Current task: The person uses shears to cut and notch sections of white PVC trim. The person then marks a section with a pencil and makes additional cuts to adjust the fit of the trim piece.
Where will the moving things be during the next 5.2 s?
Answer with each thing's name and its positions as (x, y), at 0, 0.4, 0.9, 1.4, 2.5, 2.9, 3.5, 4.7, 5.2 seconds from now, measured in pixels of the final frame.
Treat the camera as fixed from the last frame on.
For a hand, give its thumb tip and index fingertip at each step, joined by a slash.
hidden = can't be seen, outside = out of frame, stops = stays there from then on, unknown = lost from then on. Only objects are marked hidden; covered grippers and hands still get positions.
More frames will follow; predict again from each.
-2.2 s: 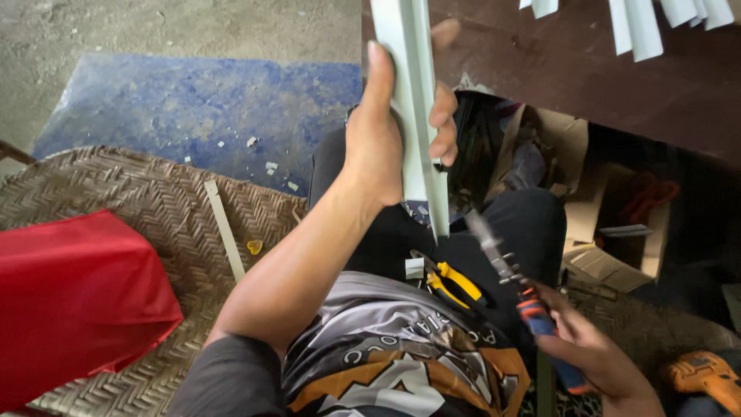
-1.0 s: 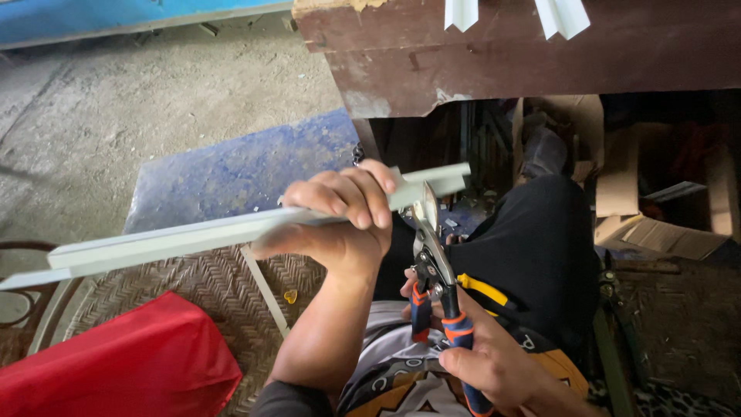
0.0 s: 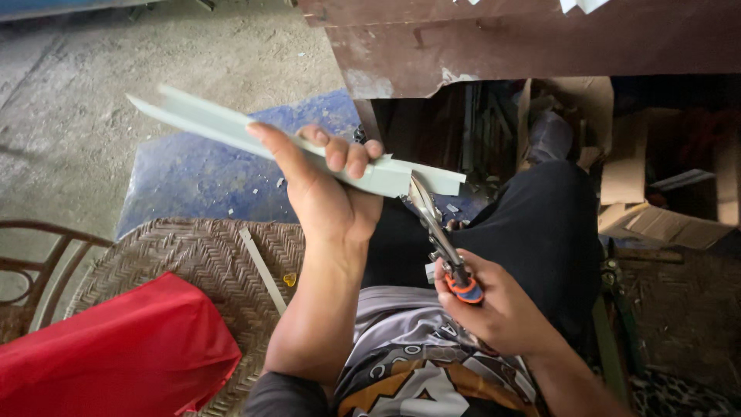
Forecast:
short notched white trim piece: (295, 145) (337, 115) (352, 113) (361, 117) (363, 132) (361, 130) (361, 130) (359, 129) (334, 125)
tin snips with blue and orange handles: (443, 246) (445, 282) (452, 295) (454, 297) (446, 308) (444, 304) stops
left hand: (251, 138)/(315, 148) (290, 102)/(370, 111) (320, 106)/(393, 128) (342, 102)/(401, 131) (342, 114)/(393, 134) (340, 116)/(397, 138) (341, 122)/(398, 142) (343, 127)/(397, 147) (312, 122)/(373, 138)
right hand: (443, 305)/(442, 291) (455, 342)/(435, 307) (459, 352)/(432, 289) (464, 354)/(436, 303) (458, 366)/(432, 316) (453, 368)/(426, 322) (448, 366)/(429, 331) (436, 353)/(427, 337) (452, 366)/(422, 317)

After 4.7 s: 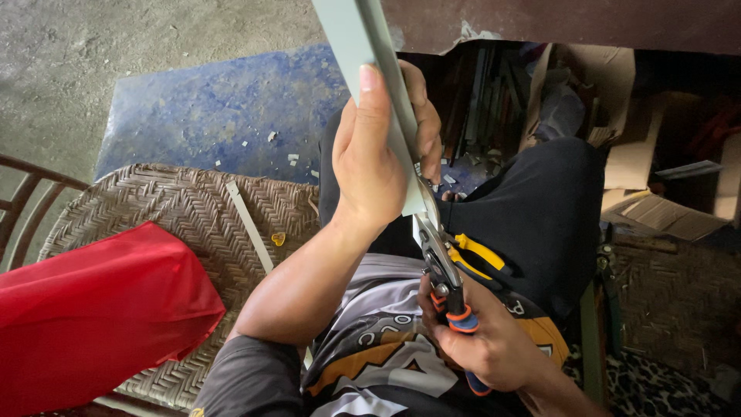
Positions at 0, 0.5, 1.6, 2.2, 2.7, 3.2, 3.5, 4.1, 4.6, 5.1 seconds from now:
short notched white trim piece: (376, 75) (346, 69) (235, 131) (307, 109) (459, 215) (461, 141) (441, 45) outside outside (395, 30)
tin snips with blue and orange handles: (443, 281) (443, 284) (490, 259) (542, 200) (637, 228) (660, 270) hidden hidden hidden hidden
left hand: (357, 70)/(419, 102) (320, 62)/(391, 89) (340, 151)/(387, 131) (339, 147)/(348, 134) (424, 257)/(410, 231) (431, 192)/(411, 162) (438, 112)/(427, 121) outside outside (387, 64)/(389, 67)
right hand: (436, 331)/(429, 315) (452, 346)/(424, 294) (474, 308)/(480, 258) (538, 224)/(520, 204) (619, 246)/(636, 235) (627, 280)/(687, 280) (547, 202)/(575, 176) (511, 206)/(515, 190) (516, 224)/(520, 211) (408, 122)/(411, 110)

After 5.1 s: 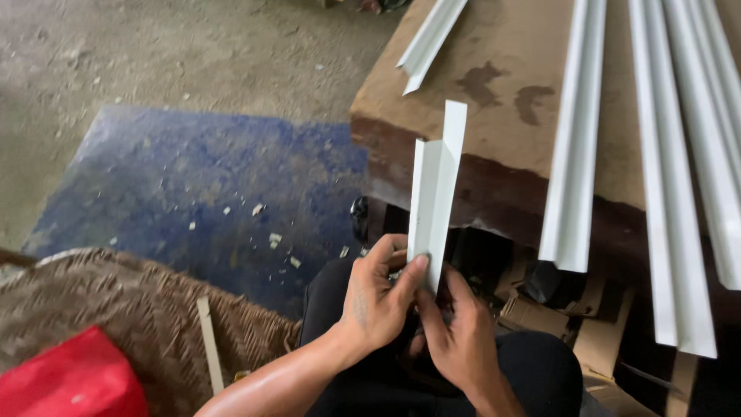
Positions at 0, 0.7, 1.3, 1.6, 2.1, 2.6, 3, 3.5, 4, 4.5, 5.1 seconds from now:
short notched white trim piece: (435, 197) (411, 227) (414, 233) (438, 222) (452, 225) (440, 235) (424, 264) (395, 284) (423, 264) (449, 82) (419, 62)
left hand: (423, 258)/(422, 252) (391, 220)/(403, 238) (393, 216)/(418, 246) (438, 279)/(424, 232) (439, 295)/(436, 241) (429, 256)/(442, 268) (395, 213)/(417, 245) (370, 205)/(393, 229) (446, 289)/(430, 236) (473, 53)/(485, 9) (537, 103)/(524, 81)
right hand: (423, 292)/(426, 269) (431, 309)/(426, 294) (429, 323)/(408, 313) (438, 313)/(427, 300) (452, 311)/(432, 302) (447, 326)/(423, 319) (437, 345)/(416, 336) (419, 355)/(399, 337) (419, 355)/(411, 329) (452, 405)/(449, 374) outside/(464, 403)

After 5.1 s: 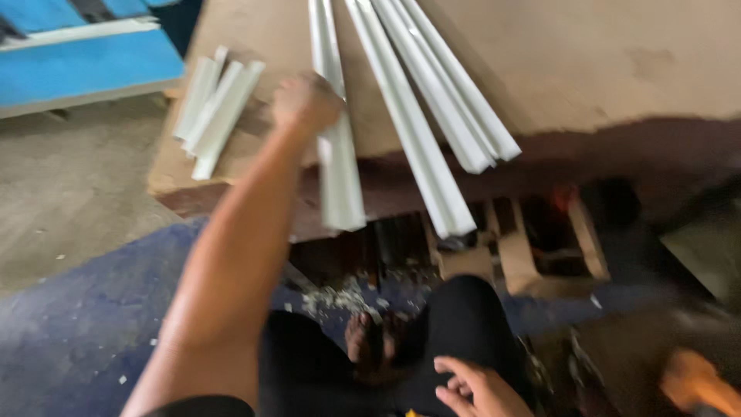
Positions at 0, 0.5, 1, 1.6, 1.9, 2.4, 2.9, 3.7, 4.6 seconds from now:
long white trim piece: (333, 116) (260, 259) (489, 334) outside outside outside outside outside outside
orange-brown trim template: hidden hidden hidden hidden outside (487, 343) (437, 345) outside outside
left hand: (331, 97)/(316, 87) (316, 177)/(308, 160) (313, 370)/(311, 343) outside/(318, 396) (350, 413)/(340, 380) (412, 362)/(406, 349) (415, 373)/(409, 357) outside/(410, 409) outside
right hand: (438, 388)/(435, 356) (565, 386)/(567, 354) (563, 354)/(572, 348) (541, 386)/(542, 384) (561, 403)/(567, 400) (514, 338)/(509, 323) (473, 342)/(480, 338) (547, 392)/(560, 381) outside

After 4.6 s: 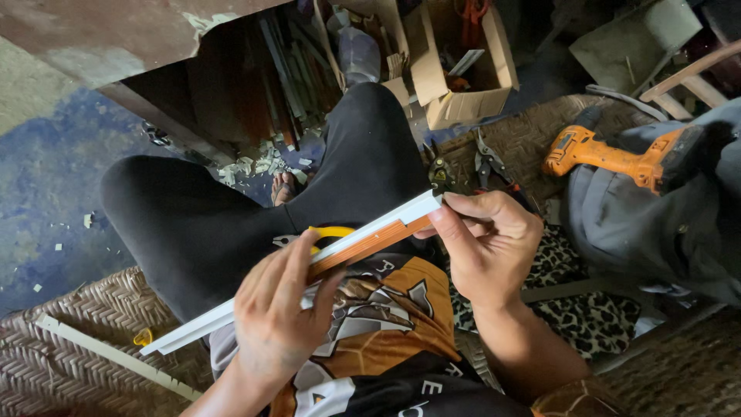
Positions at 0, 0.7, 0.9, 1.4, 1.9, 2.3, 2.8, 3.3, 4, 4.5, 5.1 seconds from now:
long white trim piece: (295, 272) (295, 275) (292, 273) (215, 282) (207, 298) (205, 292) (236, 283) (240, 283) (206, 297) (202, 297) (212, 289)
orange-brown trim template: (365, 246) (364, 247) (361, 239) (312, 204) (321, 222) (326, 242) (337, 247) (330, 245) (321, 247) (310, 244) (312, 242)
yellow pencil: hidden hidden hidden hidden hidden hidden hidden (416, 215) (388, 235) (381, 227) (377, 225)
left hand: (332, 268)/(305, 232) (333, 258)/(326, 236) (333, 255)/(325, 230) (290, 216)/(288, 202) (304, 233)/(303, 219) (320, 246)/(322, 235) (338, 252)/(342, 239) (333, 254)/(336, 239) (317, 255)/(329, 233) (317, 241)/(315, 232) (318, 237)/(316, 229)
right hand: (442, 207)/(443, 201) (440, 216)/(445, 209) (434, 204)/(437, 200) (587, 142)/(582, 124) (472, 201)/(476, 204) (476, 188)/(476, 193) (404, 176)/(406, 178) (400, 218)/(399, 208) (378, 237)/(378, 226) (373, 223)/(367, 213) (373, 221)/(362, 206)

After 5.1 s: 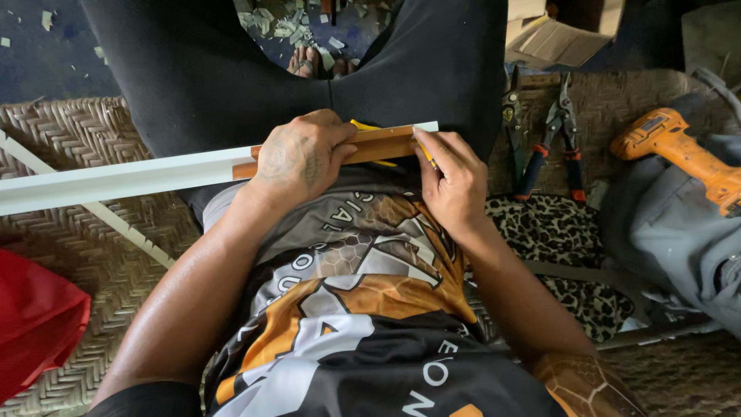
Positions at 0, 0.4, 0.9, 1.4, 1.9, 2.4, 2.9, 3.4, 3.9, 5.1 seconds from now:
long white trim piece: (220, 168) (224, 167) (224, 170) (221, 172) (219, 173) (114, 143) outside outside (454, 76) (452, 87)
orange-brown trim template: (344, 151) (345, 149) (344, 152) (344, 153) (342, 153) (302, 150) (316, 31) outside (329, 139) (288, 185)
yellow pencil: (426, 154) (442, 156) (434, 154) (437, 148) (436, 161) (389, 117) (410, 111) (373, 125) (452, 150) (437, 190)
left hand: (353, 147)/(352, 137) (352, 149)/(352, 137) (353, 149)/(354, 139) (352, 151)/(353, 140) (352, 150)/(352, 138) (360, 158)/(373, 142) (255, 86)/outside outside (338, 162)/(326, 112) (347, 181)/(378, 168)
right hand: (421, 147)/(418, 126) (432, 151)/(433, 143) (422, 149)/(424, 142) (430, 141)/(430, 130) (428, 154)/(425, 143) (399, 157)/(391, 127) (370, 111)/(369, 89) (350, 143)/(353, 109) (436, 147)/(438, 122) (422, 189)/(425, 170)

